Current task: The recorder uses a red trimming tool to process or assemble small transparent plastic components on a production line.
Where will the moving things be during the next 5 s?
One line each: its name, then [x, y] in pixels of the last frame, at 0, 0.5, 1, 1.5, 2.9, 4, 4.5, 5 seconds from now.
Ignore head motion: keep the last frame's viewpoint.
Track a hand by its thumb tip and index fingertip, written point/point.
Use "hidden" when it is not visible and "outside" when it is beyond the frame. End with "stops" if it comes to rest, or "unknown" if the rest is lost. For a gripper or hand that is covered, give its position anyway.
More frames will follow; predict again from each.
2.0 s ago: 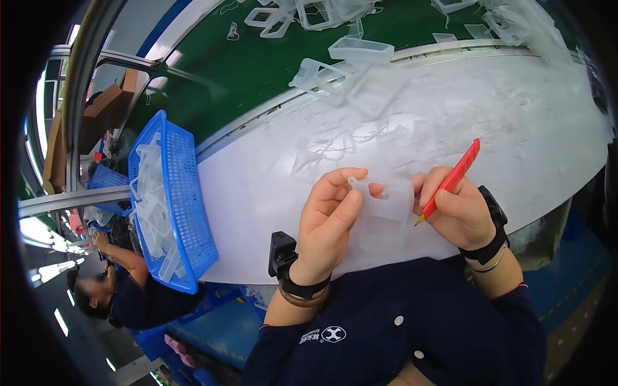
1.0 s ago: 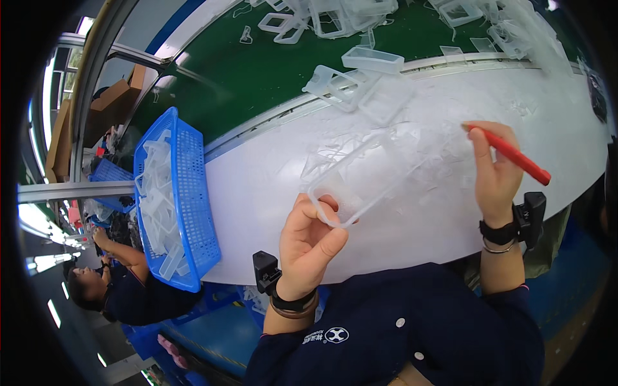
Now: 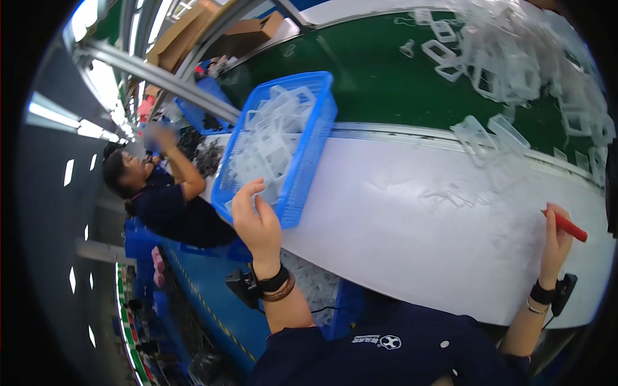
red trimming knife: [566, 225] [554, 234] [554, 239] [549, 257] [542, 269] [541, 258] [550, 237] [539, 238]
clear plastic case: [473, 139] [464, 138] [497, 148] [514, 232] [486, 262] [358, 190] hidden hidden
left hand: [260, 199]/[263, 187] [441, 139]/[438, 122] [483, 158]/[473, 133] [498, 244]/[501, 206] [473, 256]/[486, 241] [322, 186]/[323, 174] [262, 189]/[260, 177] [458, 143]/[459, 131]
right hand: [550, 214]/[548, 208] [538, 220]/[538, 216] [532, 228]/[534, 222] [520, 248]/[525, 238] [516, 259]/[518, 251] [517, 257]/[512, 253] [536, 229]/[533, 225] [522, 230]/[518, 229]

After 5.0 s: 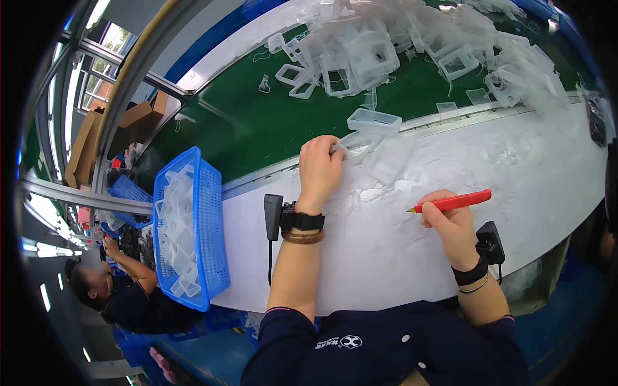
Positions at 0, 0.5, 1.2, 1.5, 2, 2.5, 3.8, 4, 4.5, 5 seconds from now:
red trimming knife: [452, 202] [441, 210] [434, 237] [437, 227] [490, 212] [486, 208] [516, 226] [479, 226] [435, 258] [412, 297]
clear plastic case: [354, 147] [393, 206] [365, 214] [374, 218] [376, 229] [340, 231] [372, 280] [376, 264] [374, 272] [370, 271]
left hand: [335, 150]/[332, 139] [371, 234]/[378, 225] [358, 229]/[365, 210] [364, 235]/[373, 215] [358, 237]/[360, 221] [344, 248]/[332, 225] [371, 279]/[376, 249] [373, 269]/[378, 245] [379, 271]/[386, 256] [379, 268]/[380, 254]
right hand: [426, 205]/[422, 204] [425, 217]/[413, 218] [396, 251]/[396, 243] [403, 239]/[401, 234] [454, 195]/[455, 185] [463, 198]/[467, 193] [473, 196]/[481, 184] [448, 214]/[452, 207] [396, 265]/[396, 258] [386, 275]/[387, 263]

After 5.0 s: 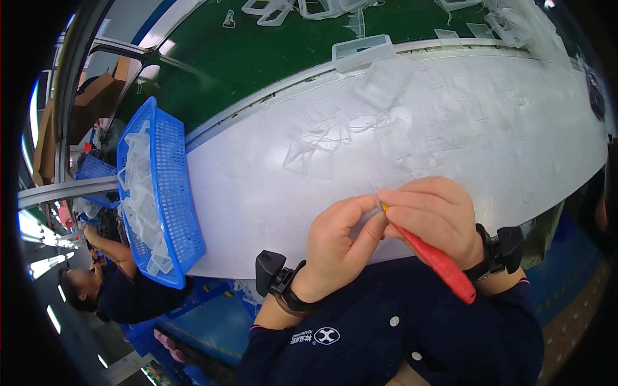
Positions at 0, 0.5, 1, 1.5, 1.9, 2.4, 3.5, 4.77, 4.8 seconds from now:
red trimming knife: [431, 255] [474, 144] [448, 217] [414, 272] [424, 197] [464, 194] [480, 108] [474, 153] [472, 155]
clear plastic case: [372, 222] [364, 212] [365, 219] [359, 212] [361, 208] [343, 216] hidden hidden hidden
clear plastic case: [363, 53] [363, 53] [363, 53] [363, 53] [363, 53] [363, 53] [363, 53] [381, 174] [382, 179]
left hand: [381, 217]/[381, 199] [338, 204]/[358, 179] [343, 212]/[343, 173] [356, 237]/[346, 201] [363, 237]/[351, 206] [323, 241]/[304, 223] [169, 251]/[155, 242] [348, 160]/[357, 127] [344, 160]/[355, 127]
right hand: [393, 226]/[395, 210] [444, 155]/[434, 151] [401, 250]/[400, 239] [378, 255]/[380, 244] [388, 224]/[380, 219] [427, 161]/[430, 152] [454, 104]/[449, 97] [432, 172]/[427, 164] [428, 183]/[424, 176]

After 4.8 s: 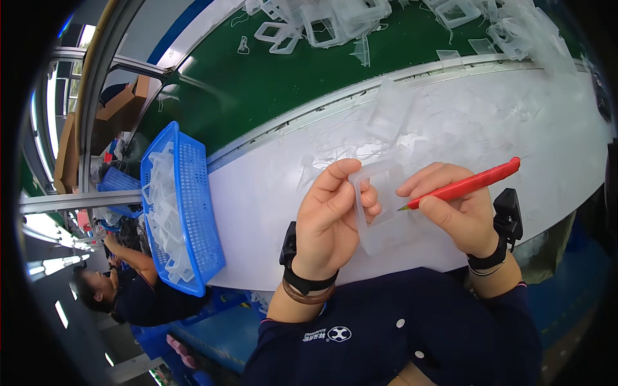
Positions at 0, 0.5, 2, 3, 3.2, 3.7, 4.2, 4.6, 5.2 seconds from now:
red trimming knife: [463, 185] [442, 189] [444, 230] [474, 187] [445, 229] [436, 243] [458, 219] [428, 208] [431, 222]
clear plastic case: [382, 207] [392, 180] [373, 217] [372, 237] [379, 248] [377, 249] [387, 248] [376, 240] [376, 222]
left hand: [346, 192]/[356, 163] [356, 212]/[359, 176] [356, 242]/[361, 222] [364, 240]/[362, 215] [370, 241]/[374, 220] [372, 239]/[375, 221] [368, 235]/[371, 218] [344, 224]/[350, 200] [371, 247]/[364, 227]
right hand: [421, 213]/[417, 206] [414, 209]/[405, 207] [390, 244]/[391, 227] [439, 170]/[444, 159] [398, 240]/[399, 227] [386, 243]/[387, 230] [416, 189]/[420, 176] [416, 229]/[405, 231] [394, 254]/[392, 246]

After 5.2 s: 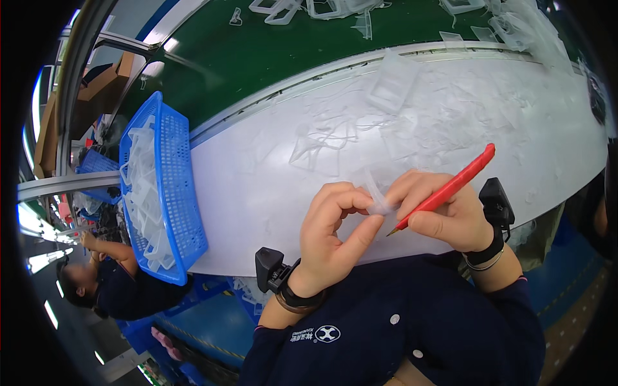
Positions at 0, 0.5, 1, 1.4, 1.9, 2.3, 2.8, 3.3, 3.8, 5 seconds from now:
red trimming knife: [445, 191] [445, 181] [514, 96] [505, 103] [493, 108] [487, 121] [488, 149] [488, 154] [474, 182] [526, 148]
clear plastic case: [378, 196] [384, 200] [278, 195] [132, 234] hidden hidden hidden hidden hidden hidden
clear plastic case: [392, 83] [392, 83] [392, 83] [392, 83] [392, 83] [391, 84] [414, 114] [422, 124] [418, 125] [331, 183]
left hand: [376, 222]/[369, 199] [370, 227]/[367, 209] [254, 239]/[245, 229] [147, 248]/[136, 242] [266, 140]/[265, 120] [377, 63]/[370, 52] [407, 140]/[398, 119] [410, 157]/[408, 135] [412, 151]/[409, 135] [331, 203]/[325, 179]
right hand: [407, 226]/[404, 218] [410, 206]/[403, 200] [487, 83]/[487, 80] [482, 96]/[480, 92] [463, 100]/[463, 95] [455, 120]/[455, 114] [448, 149]/[445, 140] [446, 157]/[445, 146] [433, 160]/[441, 144] [482, 139]/[480, 129]

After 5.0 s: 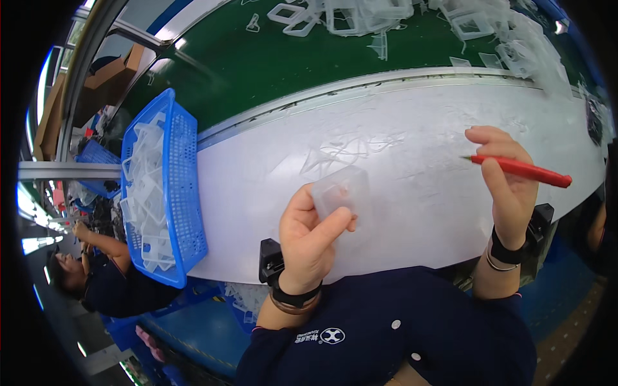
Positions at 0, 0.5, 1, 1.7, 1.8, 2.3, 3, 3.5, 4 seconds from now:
red trimming knife: [519, 169] [443, 211] [443, 207] [518, 170] [490, 150] [439, 213] [434, 232] [473, 181] [427, 196]
clear plastic case: [343, 198] [360, 213] [361, 214] [367, 244] [372, 225] [366, 236] [361, 228] [366, 227] [367, 231]
left hand: [341, 216]/[336, 193] [363, 230]/[360, 205] [363, 231]/[361, 206] [367, 242]/[366, 210] [361, 235]/[359, 203] [370, 233]/[371, 211] [368, 223]/[365, 210] [365, 231]/[367, 214] [315, 201]/[360, 184]
right hand: [480, 161]/[478, 152] [389, 226]/[389, 216] [390, 223]/[390, 213] [465, 135]/[472, 121] [453, 140]/[457, 131] [390, 224]/[388, 212] [380, 230]/[381, 214] [426, 170]/[428, 159] [421, 204]/[407, 215]

